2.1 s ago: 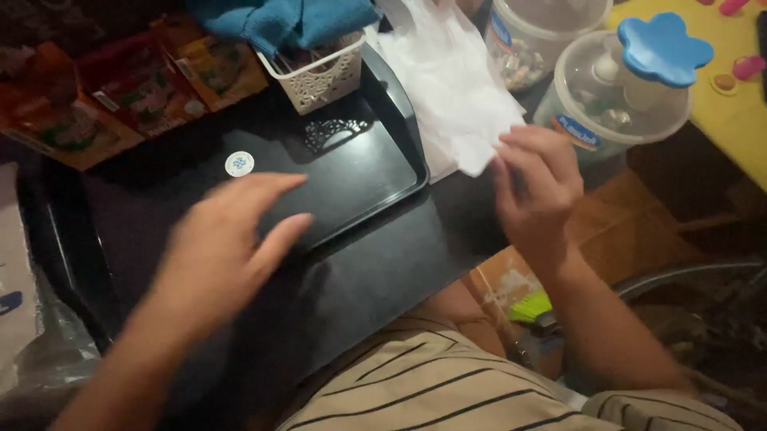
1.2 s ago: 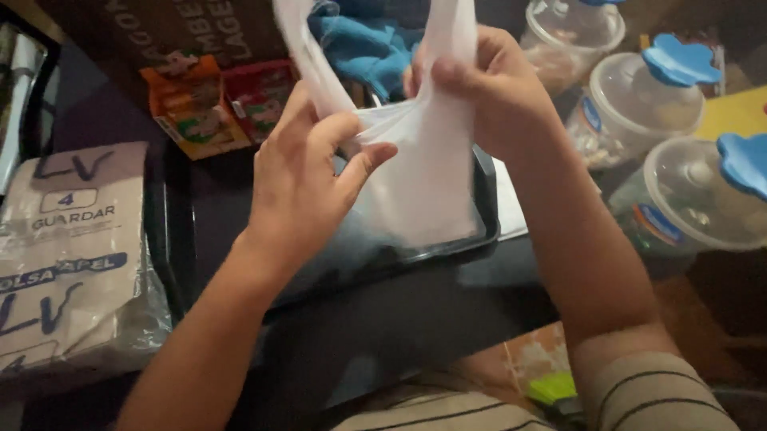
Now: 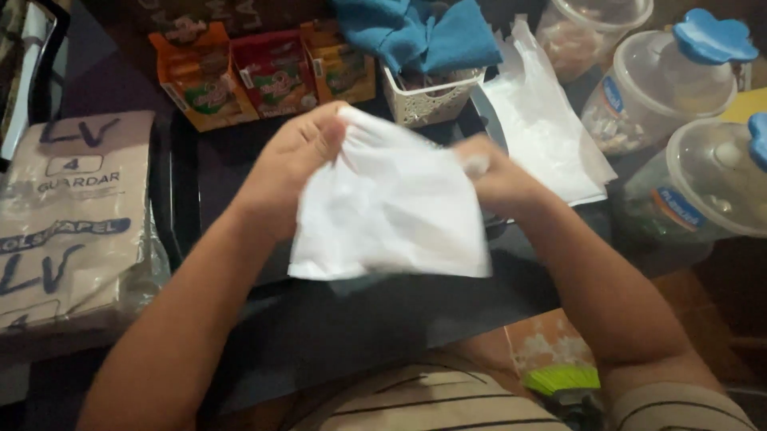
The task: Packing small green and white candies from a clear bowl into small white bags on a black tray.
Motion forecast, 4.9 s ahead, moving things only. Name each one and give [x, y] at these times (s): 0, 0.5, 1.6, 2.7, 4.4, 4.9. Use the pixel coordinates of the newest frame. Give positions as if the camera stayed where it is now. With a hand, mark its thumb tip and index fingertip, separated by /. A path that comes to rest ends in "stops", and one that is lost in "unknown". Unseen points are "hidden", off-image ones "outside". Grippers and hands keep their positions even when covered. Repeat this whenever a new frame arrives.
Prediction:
small white plastic bag: [389, 210] [392, 189] [372, 195] [404, 201] [386, 205] [403, 189]
clear tub of green candies: [701, 192] [701, 192] [701, 192] [733, 187] [322, 116] [322, 116]
clear lid with blue flower knob: [745, 162] [745, 162] [745, 162] outside hidden [187, 155]
left hand: [353, 113]/[365, 146] [347, 182]/[375, 189] [342, 227]/[342, 207] [343, 235]/[354, 210] [342, 234]/[340, 216] [354, 228]/[353, 188]
right hand: [445, 197]/[447, 191] [419, 230]/[460, 204] [410, 210]/[413, 197] [684, 198]/outside unknown

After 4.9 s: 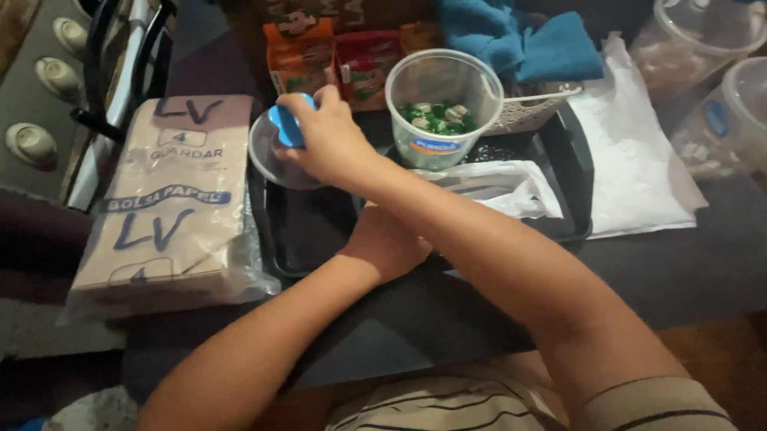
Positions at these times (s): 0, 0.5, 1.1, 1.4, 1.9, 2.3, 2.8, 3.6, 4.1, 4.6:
small white plastic bag: [497, 192] [471, 204] [485, 199] [487, 197] [495, 224] stops
clear tub of green candies: [443, 110] [443, 110] [443, 110] [443, 110] [443, 110] [448, 109] [449, 130] [424, 119] [441, 130] [441, 130]
clear lid with blue flower knob: [288, 138] [308, 143] stops
green and white wrapped candy: hidden hidden hidden hidden [495, 168] [494, 204] [494, 204] [494, 204] [494, 204] hidden
left hand: [436, 225]/[438, 186] [429, 232]/[422, 204] [430, 232]/[421, 202] [427, 233]/[421, 204] [445, 174]/[375, 93] [457, 162]/[393, 83] [438, 175]/[398, 109] [433, 174]/[368, 96] [435, 172]/[384, 104] [441, 177]/[388, 104]
right hand: [282, 157]/[281, 101] [480, 206]/[494, 201] [428, 126]/[422, 113] [433, 112]/[436, 102] [505, 166]/[492, 164] [507, 106]/[504, 101] [414, 173]/[407, 156] [499, 156]/[491, 146] [431, 176]/[425, 160] [435, 150]/[436, 134]

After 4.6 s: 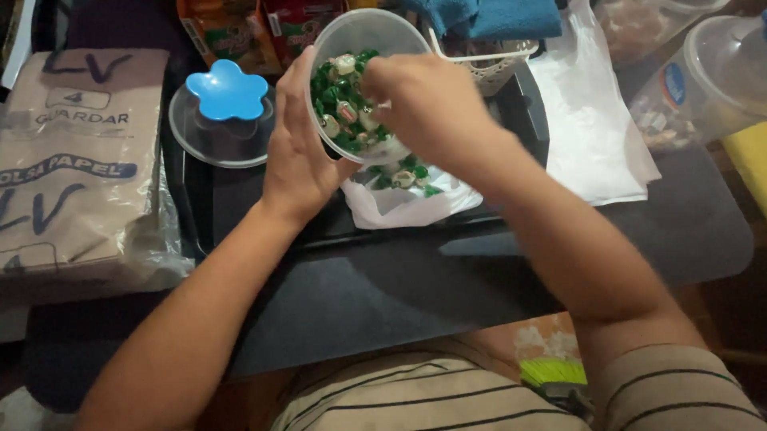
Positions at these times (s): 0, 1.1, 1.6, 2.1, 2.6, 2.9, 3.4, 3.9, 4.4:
clear tub of green candies: [366, 87] [371, 93] [371, 92] [369, 96] [390, 104] [389, 102] [378, 99] [387, 102] [365, 87]
left hand: [377, 145]/[308, 55] [377, 146]/[310, 59] [377, 152]/[314, 60] [379, 153]/[312, 59] [376, 143]/[330, 68] [375, 141]/[332, 66] [384, 151]/[319, 61] [381, 149]/[326, 65] [378, 145]/[306, 52]
right hand: [377, 114]/[377, 95] [391, 114]/[375, 117] [383, 110]/[375, 97] [395, 117]/[392, 100] [354, 133]/[341, 104] [351, 139]/[343, 126] [403, 112]/[403, 111] [384, 136]/[380, 144] [435, 162]/[414, 139]

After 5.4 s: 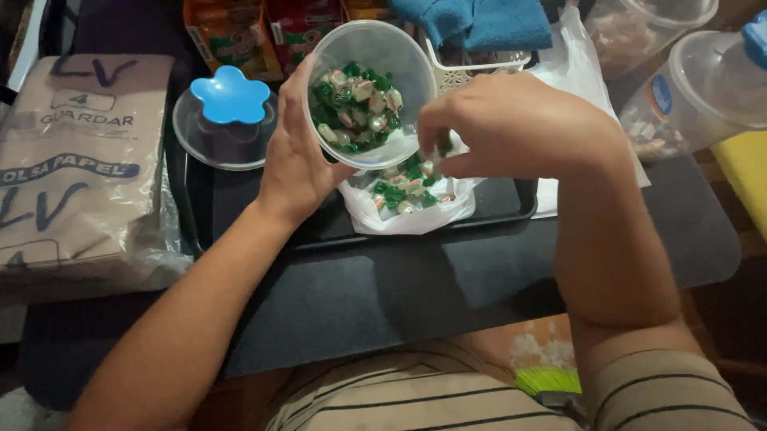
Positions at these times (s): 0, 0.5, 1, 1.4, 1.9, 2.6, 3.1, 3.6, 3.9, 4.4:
clear tub of green candies: [368, 95] [374, 108] [372, 99] [368, 98] [379, 106] [380, 105] [361, 94] [378, 106] [368, 95] [381, 106]
left hand: [376, 149]/[310, 61] [377, 157]/[324, 70] [381, 156]/[316, 65] [379, 157]/[314, 65] [380, 157]/[323, 70] [377, 152]/[323, 70] [376, 146]/[307, 62] [381, 156]/[322, 69] [380, 150]/[311, 65] [379, 152]/[324, 72]
right hand: [440, 168]/[432, 147] [376, 100]/[365, 84] [398, 125]/[395, 116] [411, 117]/[392, 122] [387, 123]/[371, 116] [371, 145]/[359, 145] [413, 136]/[401, 139] [397, 122]/[383, 122] [429, 152]/[410, 139] [381, 126]/[375, 106]

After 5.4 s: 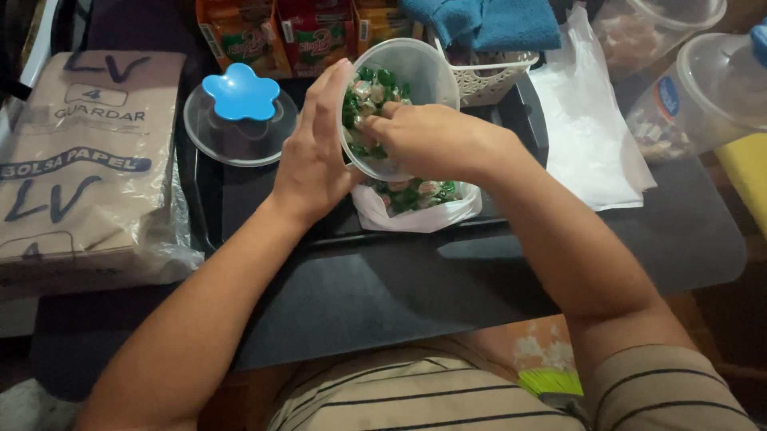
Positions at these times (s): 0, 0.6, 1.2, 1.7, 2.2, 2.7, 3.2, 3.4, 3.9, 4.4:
clear tub of green candies: [395, 108] [373, 86] [392, 105] [369, 84] [392, 104] [369, 85] [389, 100] [386, 100] [367, 85] [392, 106]
left hand: [383, 152]/[343, 70] [385, 146]/[316, 55] [388, 151]/[339, 70] [381, 140]/[312, 51] [383, 151]/[338, 67] [382, 143]/[313, 53] [383, 151]/[333, 64] [383, 152]/[330, 64] [379, 142]/[311, 51] [383, 152]/[340, 66]
right hand: [403, 156]/[375, 136] [415, 122]/[412, 124] [376, 125]/[371, 114] [436, 147]/[432, 134] [358, 129]/[347, 123] [421, 144]/[419, 148] [391, 125]/[362, 107] [403, 122]/[374, 116] [442, 125]/[428, 128] [387, 128]/[367, 128]

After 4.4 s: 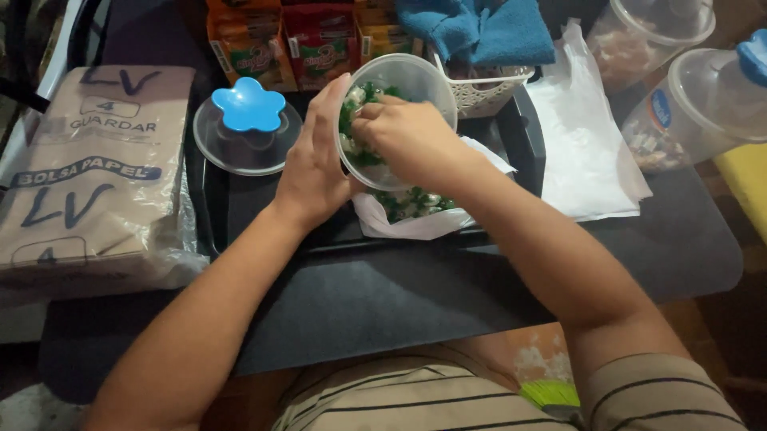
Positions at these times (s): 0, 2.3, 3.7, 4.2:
small white plastic bag: [413, 213] [500, 142] [512, 174] [485, 181]
clear tub of green candies: [393, 120] [388, 80] stops
left hand: [385, 164]/[344, 83] [358, 65]/[357, 79] [516, 108]/[504, 132] [472, 141]/[459, 154]
right hand: [388, 140]/[370, 140] [644, 101]/[666, 94] [519, 133]/[535, 86] [527, 118]/[533, 143]

